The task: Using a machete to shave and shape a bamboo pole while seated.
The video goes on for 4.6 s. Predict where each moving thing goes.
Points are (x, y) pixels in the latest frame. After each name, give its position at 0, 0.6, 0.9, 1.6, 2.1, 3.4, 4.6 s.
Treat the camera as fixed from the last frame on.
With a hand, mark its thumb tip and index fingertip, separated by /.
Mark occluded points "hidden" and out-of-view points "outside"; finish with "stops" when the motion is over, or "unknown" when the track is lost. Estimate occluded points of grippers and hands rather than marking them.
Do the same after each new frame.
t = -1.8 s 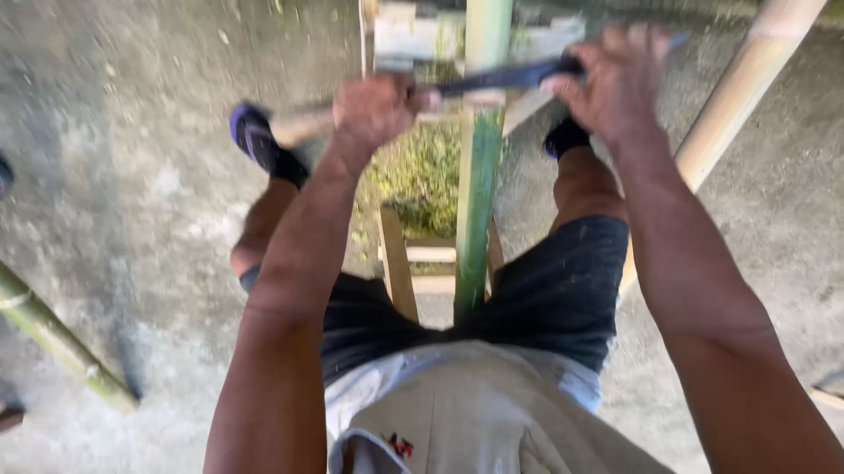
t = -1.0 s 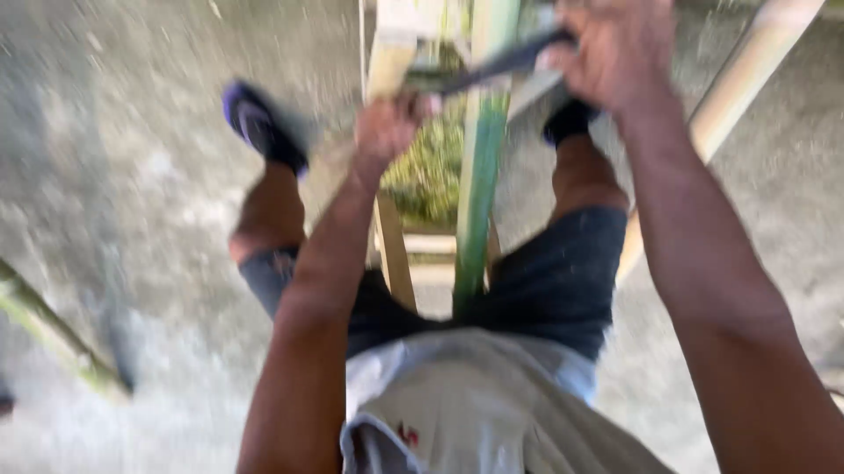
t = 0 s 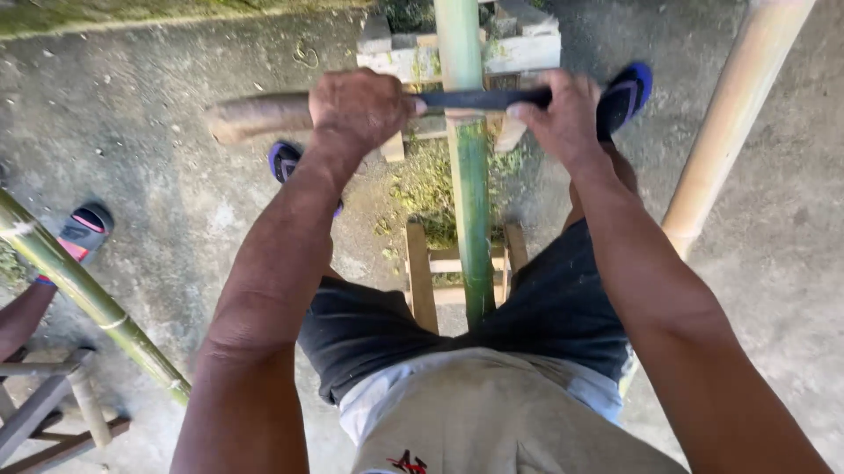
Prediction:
machete with a wooden handle: (435, 100) (450, 106) (454, 110) (456, 111) (455, 127) (440, 121) (445, 120)
left hand: (421, 110)/(387, 120) (425, 125)/(398, 137) (425, 129)/(403, 136) (427, 127)/(404, 129) (425, 144)/(408, 144) (429, 126)/(392, 139) (421, 132)/(392, 138)
right hand: (509, 120)/(536, 90) (525, 111)/(547, 82) (531, 109)/(549, 85) unknown

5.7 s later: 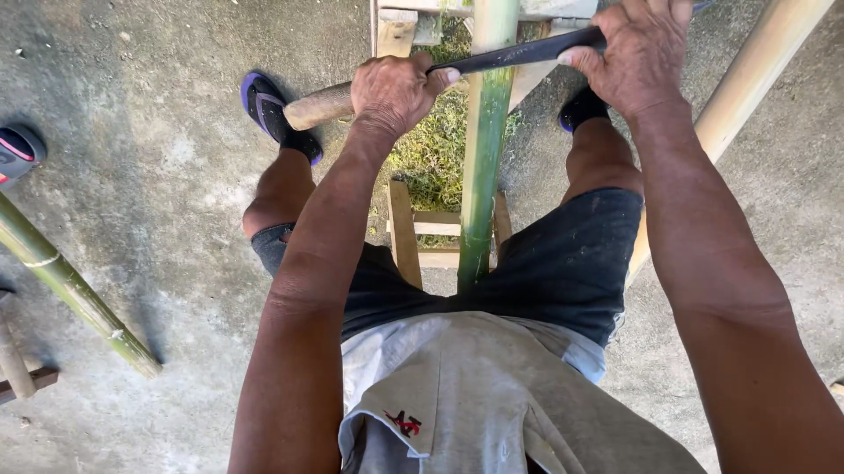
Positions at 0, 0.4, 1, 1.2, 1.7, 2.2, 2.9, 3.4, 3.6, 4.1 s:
machete with a wooden handle: (481, 61) (480, 68) (481, 143) (477, 176) (477, 221) (486, 48) (483, 79) (480, 189) (479, 183) (486, 118)
left hand: (457, 76)/(426, 80) (459, 85)/(427, 87) (461, 157)/(428, 162) (459, 188)/(427, 194) (456, 232)/(431, 225) (465, 68)/(429, 80) (462, 97)/(424, 106) (463, 196)/(431, 199) (461, 199)/(434, 201) (470, 150)/(466, 184)
right hand: (572, 64)/(599, 37) (567, 79)/(595, 47) (547, 154)/(584, 136) (542, 181)/(578, 168) (540, 226)/(565, 208) (562, 57)/(602, 32) (555, 88)/(595, 72) (541, 191)/(573, 176) (542, 179)/(576, 145) (505, 110)/(496, 119)

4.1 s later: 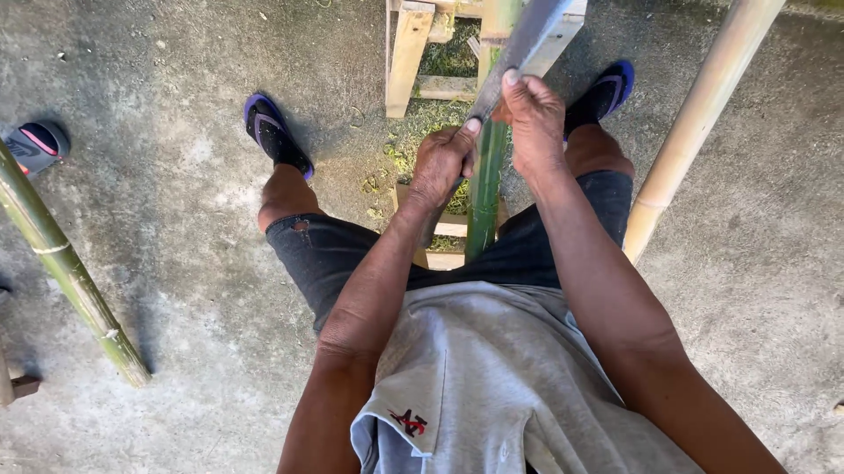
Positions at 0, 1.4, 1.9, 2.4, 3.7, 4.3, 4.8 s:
machete with a wooden handle: (491, 92) (494, 55) (490, 53) (490, 82) (490, 68) (492, 57) (484, 113)
left hand: (476, 120)/(472, 156) (447, 59)/(419, 64) (451, 55)/(420, 63) (457, 86)/(422, 98) (445, 72)/(413, 87) (450, 61)/(420, 66) (448, 115)/(419, 122)
right hand: (508, 82)/(500, 94) (554, 76)/(561, 52) (553, 72)/(562, 49) (554, 96)/(564, 85) (557, 72)/(572, 74) (555, 74)/(569, 56) (544, 114)/(562, 115)

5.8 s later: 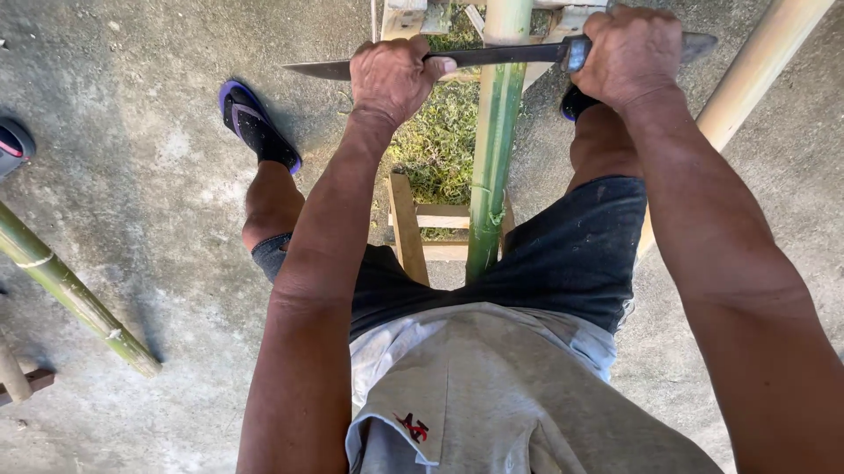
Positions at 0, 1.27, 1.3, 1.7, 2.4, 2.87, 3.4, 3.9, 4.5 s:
machete with a wooden handle: (504, 54) (503, 69) (503, 72) (494, 151) (491, 179) (512, 53) (516, 73) (500, 146) (505, 95)
left hand: (452, 65)/(417, 69) (451, 81)/(414, 85) (451, 84)/(415, 88) (455, 156)/(420, 165) (445, 186)/(417, 196) (459, 63)/(428, 65) (458, 76)/(432, 78) (459, 143)/(426, 148) (450, 89)/(423, 96)
right hand: (579, 66)/(603, 48) (578, 65)/(596, 57) (579, 67)/(595, 61) (556, 144)/(578, 148) (551, 179)/(562, 173) (594, 58)/(607, 46) (585, 86)/(608, 77) (568, 147)/(587, 150) (579, 94)/(586, 75)

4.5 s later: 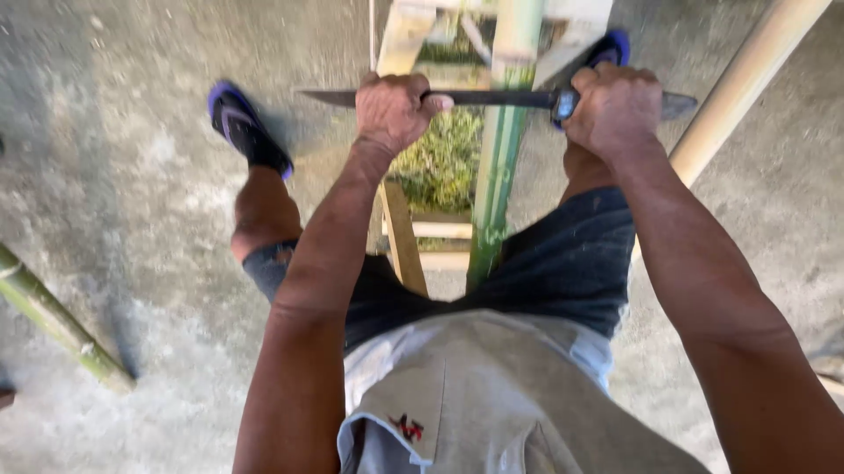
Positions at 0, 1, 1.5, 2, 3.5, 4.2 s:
machete with a wooden handle: (504, 97) (501, 133) (505, 108) (497, 115) (484, 227) (499, 126)
left hand: (449, 91)/(420, 98) (451, 136)/(420, 141) (452, 109)/(426, 116) (448, 128)/(417, 141) (447, 219)/(422, 219) (445, 135)/(419, 148)
right hand: (578, 97)/(585, 78) (566, 128)/(580, 134) (568, 116)/(583, 114) (561, 128)/(576, 131) (549, 230)/(553, 223) (570, 138)/(571, 134)

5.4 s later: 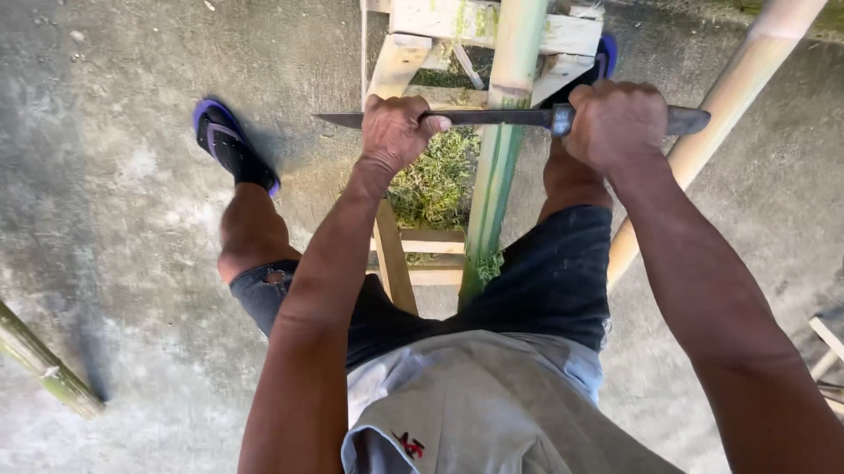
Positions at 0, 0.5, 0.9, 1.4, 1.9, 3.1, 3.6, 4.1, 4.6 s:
machete with a wooden handle: (514, 117) (521, 88) (513, 105) (494, 208) (507, 117) (516, 109) (517, 110) (516, 104) (499, 168)
left hand: (442, 104)/(423, 108) (442, 102)/(421, 110) (440, 102)/(416, 106) (438, 207)/(412, 208) (443, 118)/(418, 123) (439, 111)/(417, 125) (440, 118)/(419, 125) (436, 120)/(417, 125) (435, 172)/(414, 173)
right hand: (580, 118)/(589, 101) (580, 99)/(595, 105) (574, 111)/(586, 108) (549, 213)/(553, 216) (566, 125)/(584, 129) (571, 109)/(582, 105) (569, 101)/(581, 100) (568, 101)/(579, 105) (556, 165)/(560, 171)

